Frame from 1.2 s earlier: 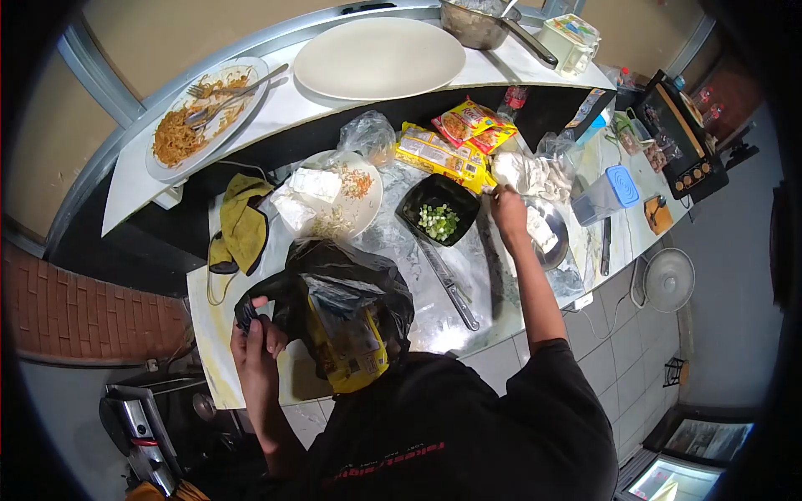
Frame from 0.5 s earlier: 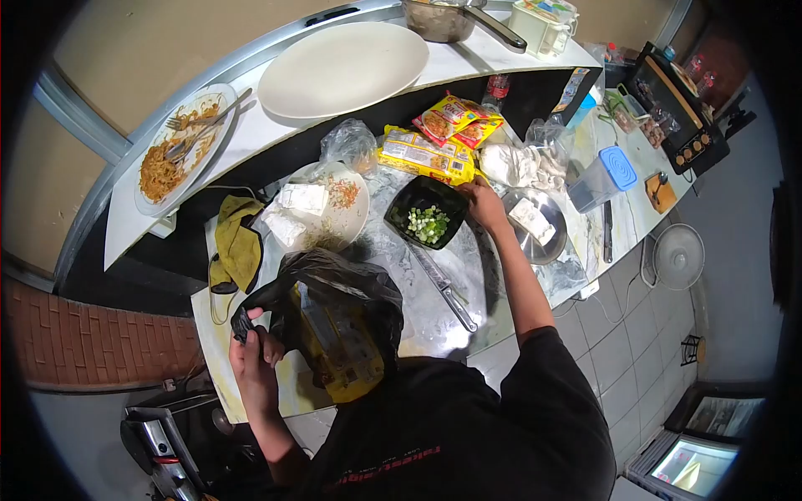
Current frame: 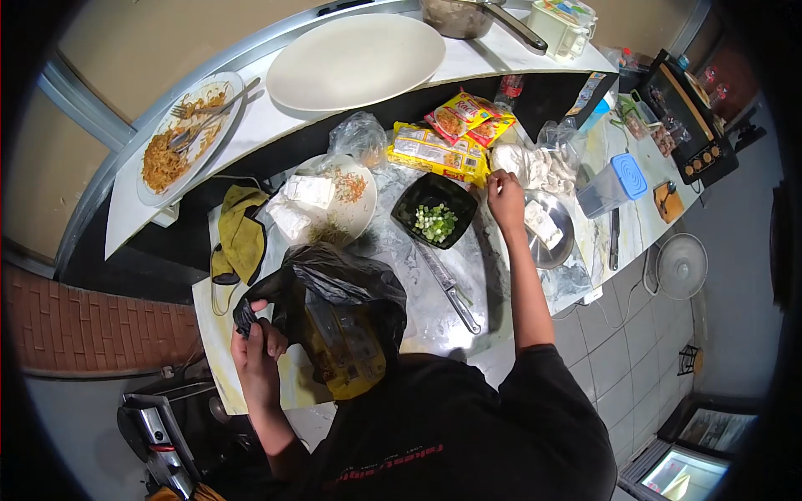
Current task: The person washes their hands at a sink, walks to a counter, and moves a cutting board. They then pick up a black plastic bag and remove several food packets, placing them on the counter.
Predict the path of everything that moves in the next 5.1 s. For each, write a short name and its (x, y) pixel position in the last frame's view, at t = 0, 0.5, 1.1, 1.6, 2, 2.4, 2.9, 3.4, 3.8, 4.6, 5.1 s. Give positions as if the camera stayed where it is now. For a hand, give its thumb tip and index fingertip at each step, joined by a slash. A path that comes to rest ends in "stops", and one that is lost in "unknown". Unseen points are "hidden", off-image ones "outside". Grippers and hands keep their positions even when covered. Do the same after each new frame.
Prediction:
black plastic bag: (331, 303) (330, 313) (331, 318) (332, 313) (333, 321) (324, 314) (319, 315) (324, 309) (322, 319) (318, 305) (347, 321)
yellow food packet: (346, 351) (340, 355) (346, 351) (344, 327) (314, 330) (303, 324) (299, 329) (301, 324) (300, 321) (303, 320) (324, 294)
black square bowl of chopped green onions: (435, 210) (454, 208) stops
left hand: (254, 320)/(261, 300) (264, 326)/(275, 322) (292, 339)/(290, 331) (266, 318)/(269, 308) (290, 322)/(295, 304) (286, 331)/(287, 315) (280, 335)/(283, 314) (276, 329)/(279, 308) (273, 326)/(277, 307) (275, 319)/(272, 294) (286, 324)/(297, 305)
right hand: (487, 175)/(491, 171) (488, 214)/(499, 203) (387, 385)/(370, 360) (417, 323)/(419, 313) (347, 363)/(331, 347) (361, 375)/(340, 363) (518, 425)/(509, 428) (511, 433)/(504, 435) (517, 388)/(515, 390) (387, 353)/(364, 339) (340, 318)/(332, 306)

